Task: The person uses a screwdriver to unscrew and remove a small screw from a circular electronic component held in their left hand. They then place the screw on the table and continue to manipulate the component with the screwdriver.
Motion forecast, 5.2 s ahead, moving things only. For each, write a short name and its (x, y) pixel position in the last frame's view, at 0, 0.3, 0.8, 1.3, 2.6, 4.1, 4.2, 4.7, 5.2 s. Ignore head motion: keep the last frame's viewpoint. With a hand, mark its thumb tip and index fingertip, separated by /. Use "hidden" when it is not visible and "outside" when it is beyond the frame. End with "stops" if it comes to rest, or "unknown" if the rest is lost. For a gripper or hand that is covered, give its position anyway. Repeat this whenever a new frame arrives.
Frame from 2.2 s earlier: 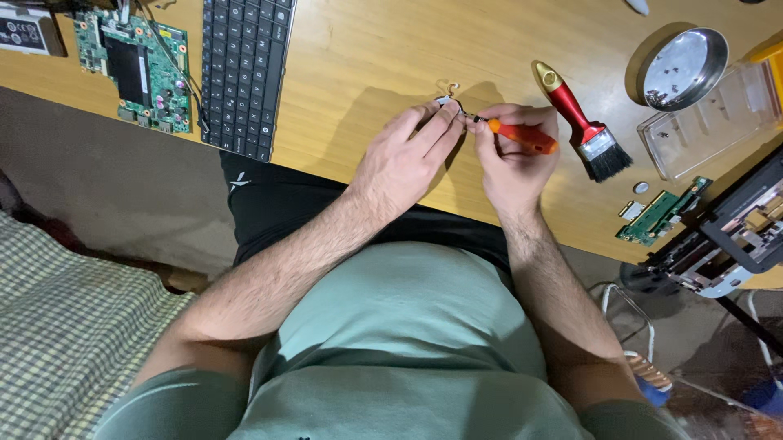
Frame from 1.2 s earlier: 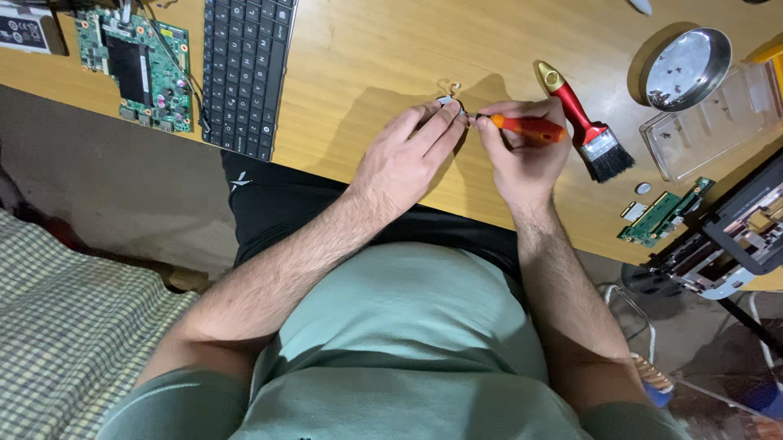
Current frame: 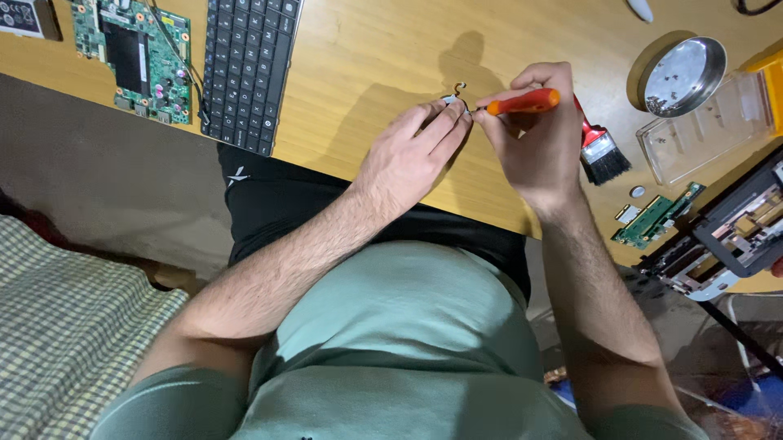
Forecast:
orange-handled screwdriver: (514, 105) (522, 110) (512, 117) (508, 119) (477, 116) (476, 116) (492, 118) (491, 118) (483, 116)
right hand: (474, 113)/(517, 86) (508, 106)/(516, 98) (501, 116)/(519, 105) (499, 118)/(517, 112) (491, 126)/(520, 141) (494, 117)/(515, 128) (484, 130)/(500, 108) (485, 127)/(504, 118) (497, 122)/(517, 129)

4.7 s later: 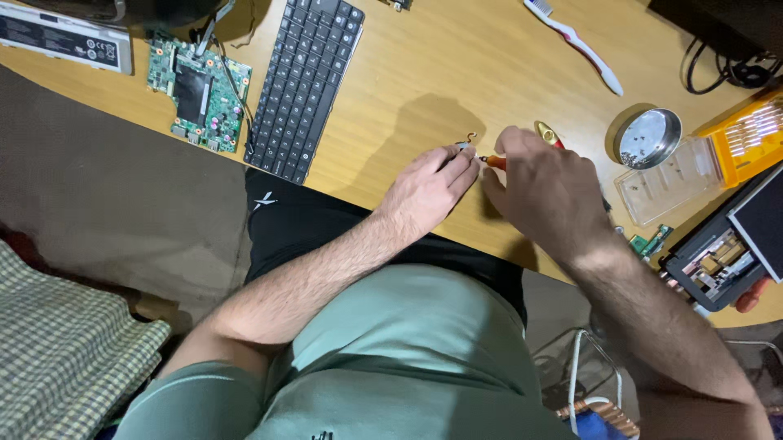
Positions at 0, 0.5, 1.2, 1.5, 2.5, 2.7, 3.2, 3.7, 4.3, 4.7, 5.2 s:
orange-handled screwdriver: (498, 161) (490, 160) (494, 162) (494, 161) (485, 159) (483, 158) (482, 159) (486, 160) (494, 164) (482, 160) (520, 170)
right hand: (493, 168)/(508, 162) (502, 164)/(518, 171) (495, 163)/(507, 160) (497, 162)/(506, 158) (495, 166)/(498, 167) (499, 161)/(501, 164) (497, 160)/(511, 176) (504, 162)/(517, 180) (502, 164)/(512, 171) (501, 168)/(509, 177) (522, 178)/(525, 178)

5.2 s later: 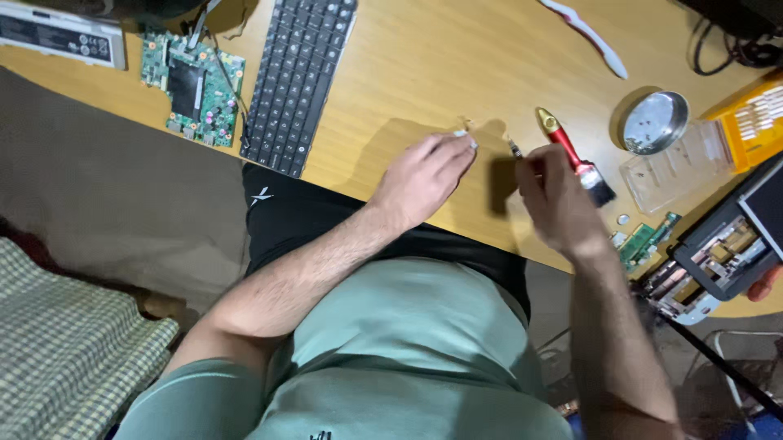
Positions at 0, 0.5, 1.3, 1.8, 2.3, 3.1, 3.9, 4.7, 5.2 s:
orange-handled screwdriver: (521, 159) (532, 297) (555, 437) (512, 402) (496, 401) (477, 392) (491, 400) (485, 393) (484, 382)
small round laptop cooling fan: (461, 138) (478, 306) (485, 418) (455, 363) (434, 385) (414, 375) (419, 409) (417, 390) (419, 389)
left hand: (465, 162)/(476, 151) (466, 324)/(485, 311) outside/(492, 438) (455, 392)/(446, 361) (449, 410)/(457, 371) (437, 384)/(452, 350) (408, 407)/(441, 409) (424, 353)/(434, 377) (426, 357)/(440, 378)
right hand: (524, 167)/(527, 167) (473, 287)/(488, 271) (497, 410)/(502, 394) (435, 390)/(468, 369) (496, 419)/(466, 388) (467, 393)/(471, 384) (474, 396)/(485, 389) (466, 385)/(478, 386) (471, 379)/(483, 376)

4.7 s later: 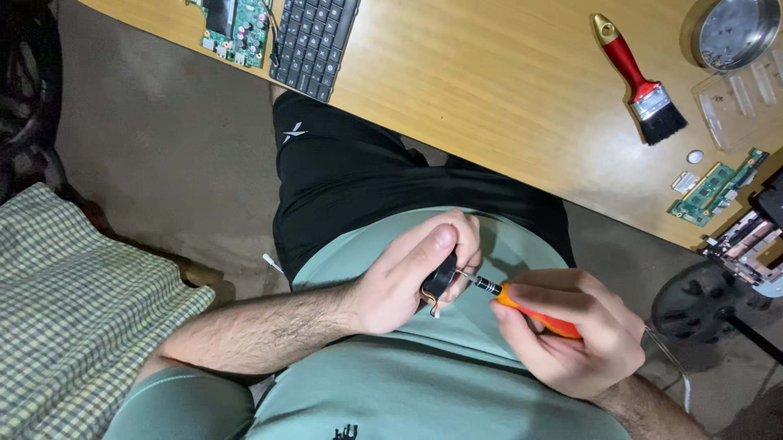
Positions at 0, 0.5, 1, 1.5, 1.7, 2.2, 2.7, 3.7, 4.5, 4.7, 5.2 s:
orange-handled screwdriver: (519, 303) (518, 300) (517, 300) (506, 295) (510, 295) (510, 298) (514, 302) (500, 295) (506, 286) (501, 275) (498, 275)
small round laptop cooling fan: (439, 276) (442, 274) (444, 269) (443, 269) (443, 267) (445, 267) (445, 267) (448, 267) (431, 244) stops
left hand: (449, 229)/(459, 269) (450, 228)/(467, 272) (458, 218)/(465, 269) (461, 217)/(462, 269) (457, 213)/(463, 265) (461, 213)/(463, 267) (460, 216)/(464, 267) (461, 217)/(462, 267) (443, 188)/(444, 244) (445, 190)/(447, 244) (448, 192)/(446, 247)
right hand: (497, 298)/(511, 293) (503, 299)/(517, 291) (497, 292)/(514, 291) (497, 290)/(515, 295) (502, 290)/(516, 289) (489, 289)/(508, 289) (488, 294)/(505, 285) (504, 282)/(493, 288) (490, 279)/(504, 279) stops

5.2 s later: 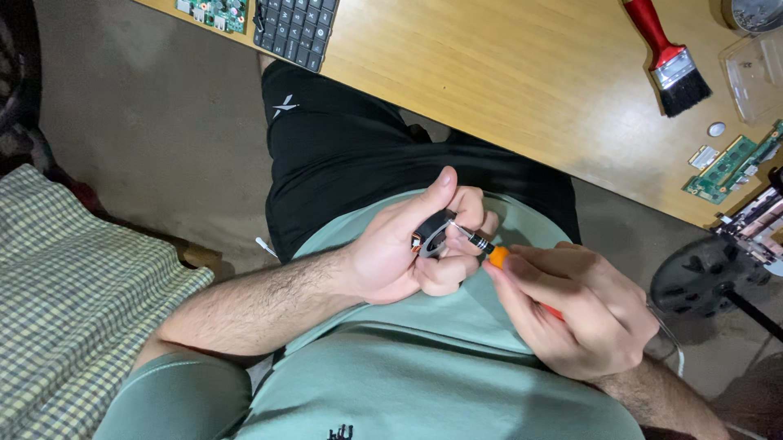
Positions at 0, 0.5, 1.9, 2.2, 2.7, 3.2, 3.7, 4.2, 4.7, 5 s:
orange-handled screwdriver: (505, 263) (507, 268) (522, 273) (523, 263) (524, 257) (518, 259) (516, 262) (514, 280) stops
small round laptop cooling fan: (434, 232) (437, 236) (443, 242) (434, 233) (433, 227) (434, 232) (436, 236) (440, 249) (444, 254) (446, 256)
left hand: (452, 173)/(449, 232) (458, 181)/(456, 235) (463, 187)/(454, 238) (449, 166)/(452, 232) (395, 136)/(447, 227) (460, 175)/(450, 229) (466, 187)/(451, 232) (469, 203)/(458, 246) (472, 209)/(458, 253) (471, 208)/(459, 256)
right hand: (494, 262)/(511, 267) (498, 264)/(514, 277) (515, 260)/(521, 269) (515, 255)/(517, 248) (508, 256)/(526, 243) (504, 248)/(520, 239) (503, 254)/(519, 245) (506, 272)/(513, 270) (510, 276)/(514, 271) (519, 272)/(515, 260)

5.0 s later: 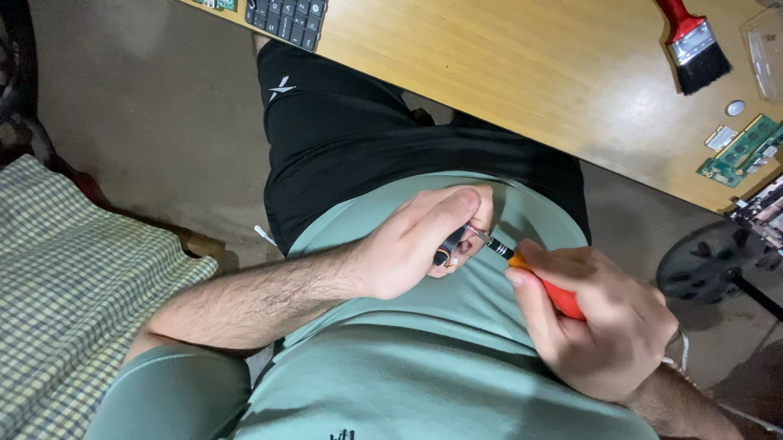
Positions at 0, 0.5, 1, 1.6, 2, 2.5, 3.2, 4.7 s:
orange-handled screwdriver: (527, 269) (535, 254) (530, 253) (524, 258) (524, 259) (526, 271) (525, 273) (593, 148)
small round laptop cooling fan: (450, 243) (449, 234) (437, 224) (438, 226) (438, 226) (441, 233) (440, 239) (518, 134)
left hand: (476, 192)/(463, 243) (485, 184)/(472, 226) (468, 165)/(452, 225) (471, 170)/(455, 226) (472, 171)/(454, 226) (477, 190)/(459, 232) (476, 196)/(454, 235) (504, 126)/(503, 118)
right hand: (526, 259)/(522, 246) (539, 245)/(527, 240) (509, 245)/(536, 243) (507, 249)/(522, 247) (510, 249)/(524, 249) (514, 260)/(526, 258) (523, 265)/(521, 251) (537, 138)/(550, 110)

